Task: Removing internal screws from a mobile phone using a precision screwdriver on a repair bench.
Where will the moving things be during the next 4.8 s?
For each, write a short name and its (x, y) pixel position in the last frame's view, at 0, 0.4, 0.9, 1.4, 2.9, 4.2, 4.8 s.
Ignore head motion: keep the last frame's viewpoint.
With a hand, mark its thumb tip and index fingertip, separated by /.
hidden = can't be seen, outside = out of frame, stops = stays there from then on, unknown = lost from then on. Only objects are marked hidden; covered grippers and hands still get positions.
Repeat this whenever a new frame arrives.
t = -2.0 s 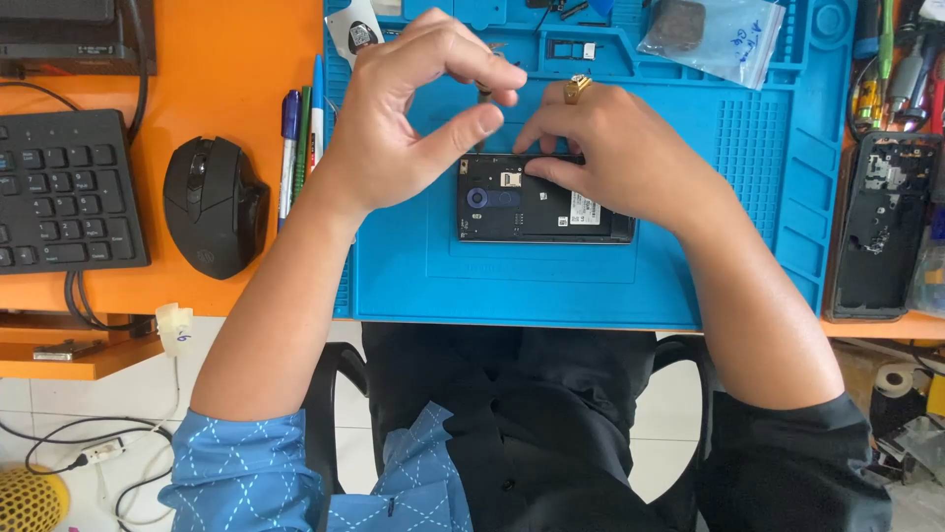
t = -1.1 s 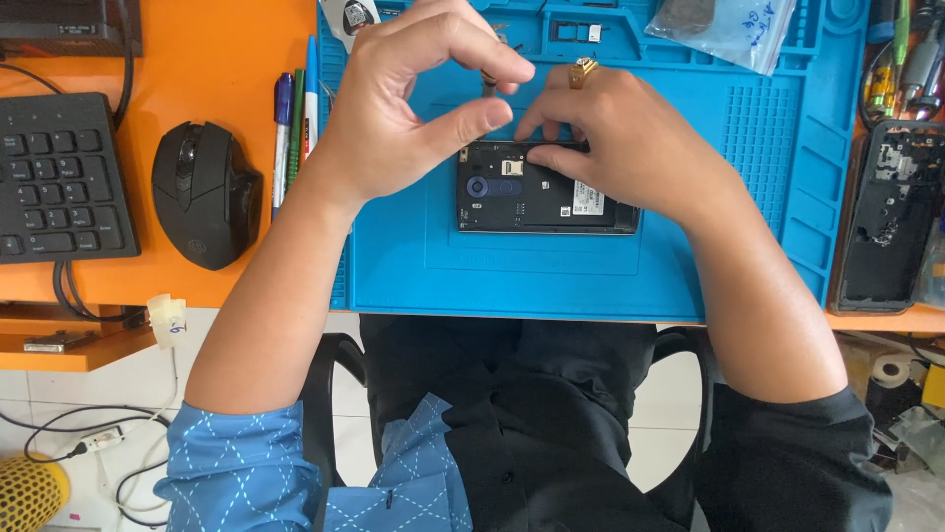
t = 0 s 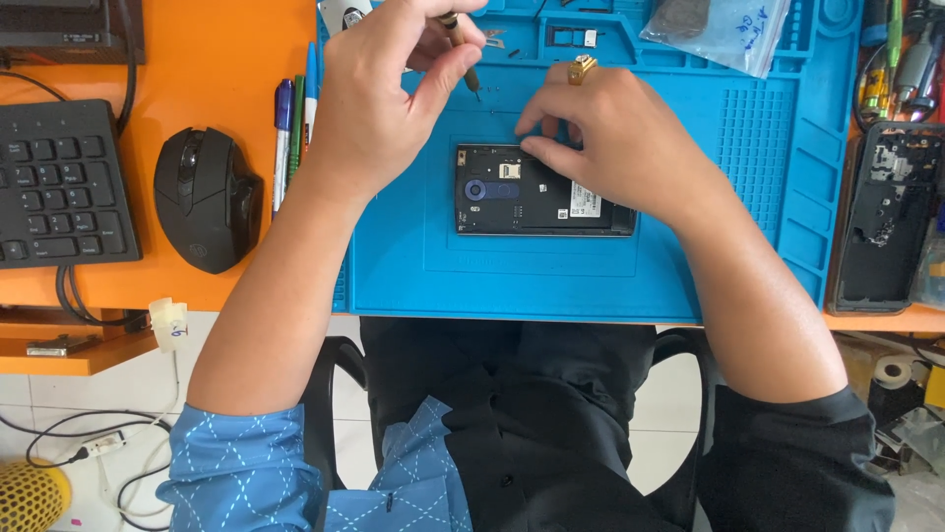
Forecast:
gold precision screwdriver: (462, 56) (465, 53) (467, 53) (475, 70) (468, 99) (445, 67) (468, 61)
left hand: (476, 48)/(473, 7) (480, 45)/outside (477, 45)/outside (493, 72)/(471, 25) (498, 97)/(509, 83) (458, 37)/(465, 3) (482, 56)/(477, 10)
right hand: (530, 146)/(526, 138) (510, 131)/(508, 105) (509, 129)/(520, 128) (510, 126)/(522, 131) (512, 155)/(507, 145) (512, 153)/(511, 141) (529, 113)/(522, 94)

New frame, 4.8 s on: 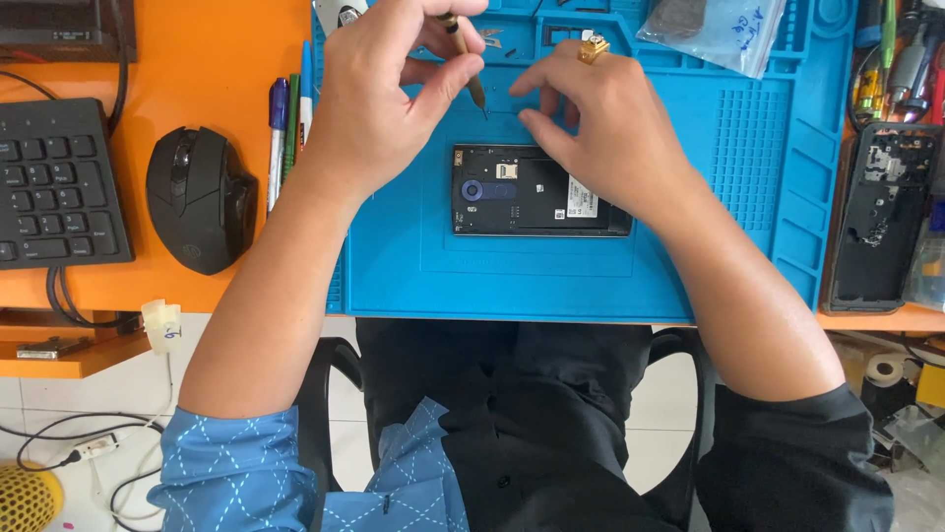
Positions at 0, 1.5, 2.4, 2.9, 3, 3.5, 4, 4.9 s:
gold precision screwdriver: (465, 61) (467, 60) (478, 100) (508, 139) (501, 135) (511, 142) (502, 133) (478, 97)
left hand: (479, 56)/(474, 10) (481, 56)/(458, 13) (503, 117)/(498, 93) (523, 165)/(541, 142) (529, 159)/(532, 137) (515, 149)/(543, 146) (520, 154)/(529, 141) (504, 89)/(512, 57)
right hand: (526, 114)/(518, 94) (502, 120)/(513, 126) (508, 152)/(521, 143) (525, 145)/(539, 152) (503, 151)/(529, 153) (511, 147)/(531, 152) (506, 147)/(527, 151) (511, 153)/(509, 140)

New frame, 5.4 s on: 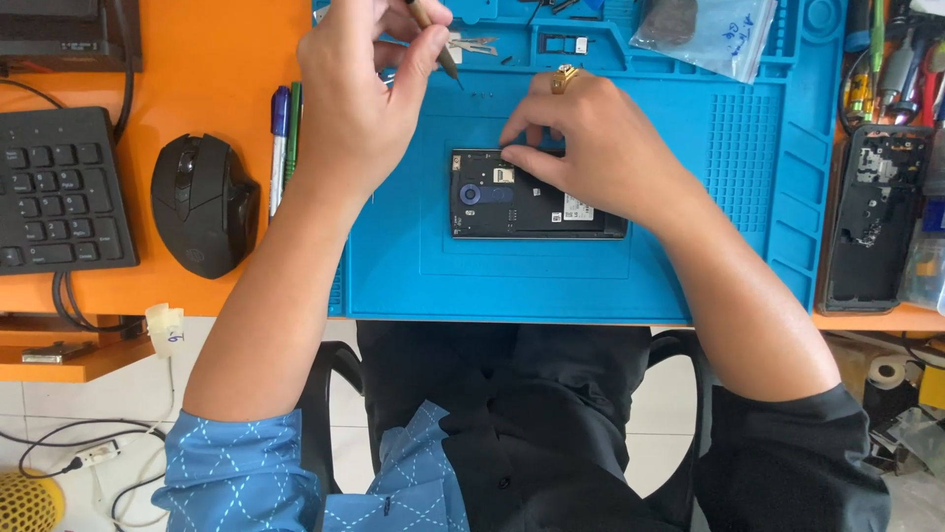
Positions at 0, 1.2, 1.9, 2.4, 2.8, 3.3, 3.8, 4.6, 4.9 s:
gold precision screwdriver: (436, 41) (457, 50) (455, 52) (455, 54) (453, 53) (459, 66) (499, 145) (532, 168) (526, 168)
left hand: (443, 26)/(433, 19) (464, 46)/outside (466, 46)/outside (466, 50)/(441, 0) (468, 52)/(439, 2) (479, 66)/(441, 27) (522, 168)/(526, 129) (542, 175)/(560, 162) (538, 178)/(560, 168)
right hand: (510, 152)/(508, 147) (512, 110)/(517, 105) (511, 111)/(517, 103) (510, 110)/(524, 108) (509, 112)/(525, 110) (508, 116)/(526, 112) (514, 156)/(532, 147) (543, 155)/(537, 157) (547, 155)/(543, 162)

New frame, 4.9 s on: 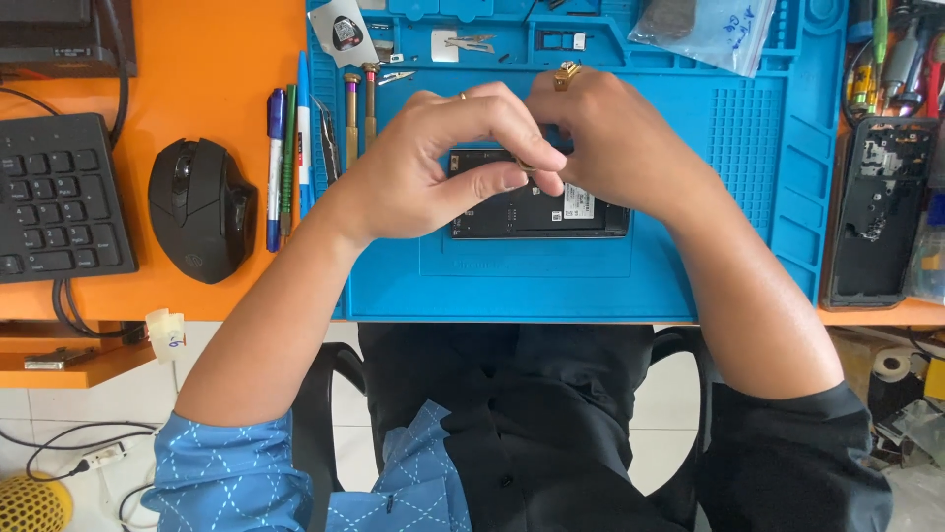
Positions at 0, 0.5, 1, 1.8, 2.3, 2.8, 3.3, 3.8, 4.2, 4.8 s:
gold precision screwdriver: (526, 167) (526, 188) (539, 198) (551, 144) (448, 32) (453, 51) (473, 64) (473, 64) (467, 106) hidden
left hand: (538, 178)/(560, 167) (552, 213)/(553, 206) (555, 230)/(571, 212) (543, 184)/(581, 121) (470, 54)/(456, 24) (462, 47)/(441, 22) (470, 57)/(462, 40) (475, 61)/(460, 37) (481, 106)/(473, 58) (535, 199)/(546, 199)
right hand: (547, 153)/(543, 160) (524, 156)/(534, 155) (540, 146)/(536, 156) (558, 163)/(546, 154) (519, 139)/(520, 125) (518, 117)/(515, 100) (504, 112)/(515, 110) (511, 111)/(518, 109) (513, 159)/(509, 121) (510, 159)/(510, 142)

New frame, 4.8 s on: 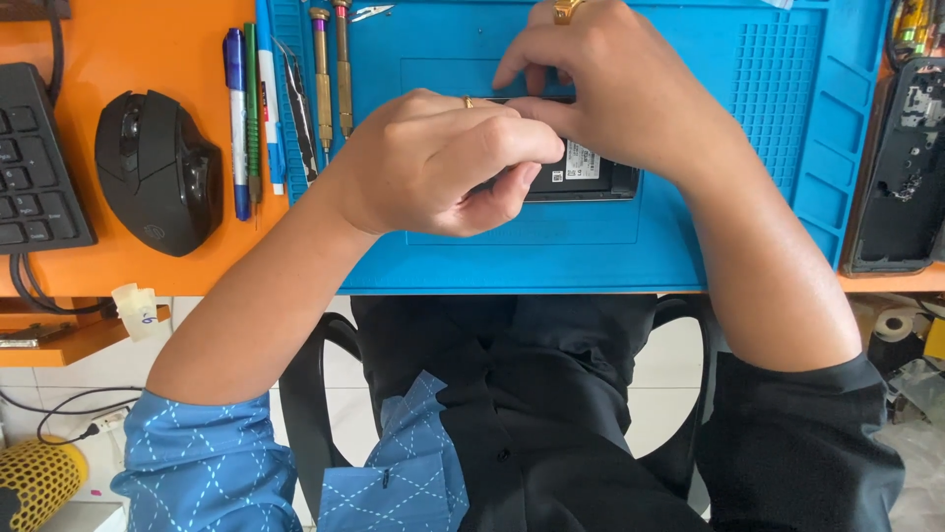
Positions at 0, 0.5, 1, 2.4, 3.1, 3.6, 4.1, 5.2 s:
left hand: (532, 156)/(544, 157) (560, 183)/(583, 169) (548, 183)/(598, 176) (551, 232)/(591, 210) (557, 206)/(593, 181) outside outside outside
right hand: (505, 110)/(505, 90) (519, 90)/(529, 99) (540, 92)/(514, 99) (534, 94)/(511, 97) (523, 98)/(512, 98) (525, 69)/(521, 57) (509, 69)/(500, 20) (508, 54)/(515, 55)

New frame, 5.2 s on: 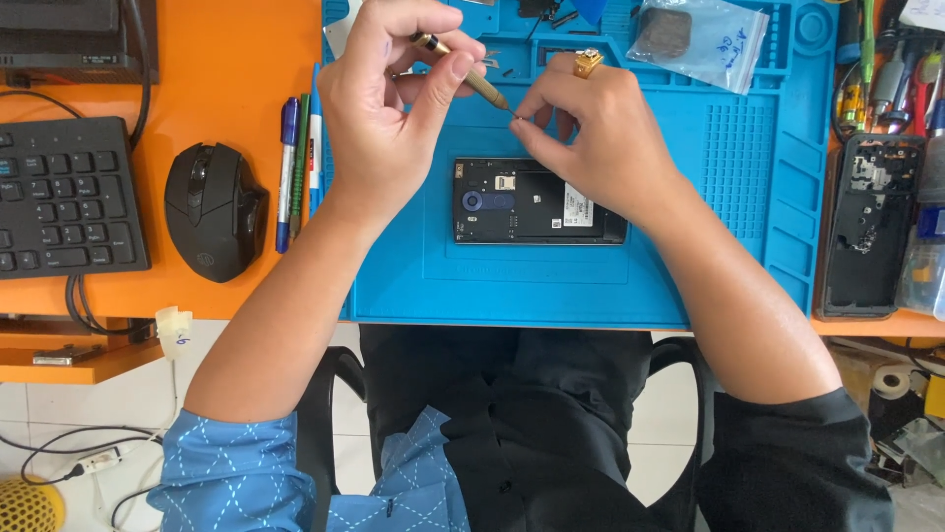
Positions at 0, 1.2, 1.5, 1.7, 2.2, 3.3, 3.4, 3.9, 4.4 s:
gold precision screwdriver: (468, 74) (457, 120) hidden hidden hidden (446, 171) (447, 171) hidden hidden
left hand: (465, 56)/(449, 27) (479, 111)/(474, 83) (476, 193)/(469, 181) (470, 203)/(455, 192) (477, 210)/(463, 200) (431, 161)/(404, 140) (434, 159)/(405, 139) (467, 209)/(449, 200) (482, 208)/(469, 203)
right hand: (516, 123)/(522, 124) (515, 167)/(511, 148) (514, 170)/(512, 155) (515, 168)/(515, 156) (513, 169)/(515, 157) (481, 195)/(489, 194) (479, 194)/(489, 192) (502, 176)/(486, 163) (500, 179)/(486, 163)

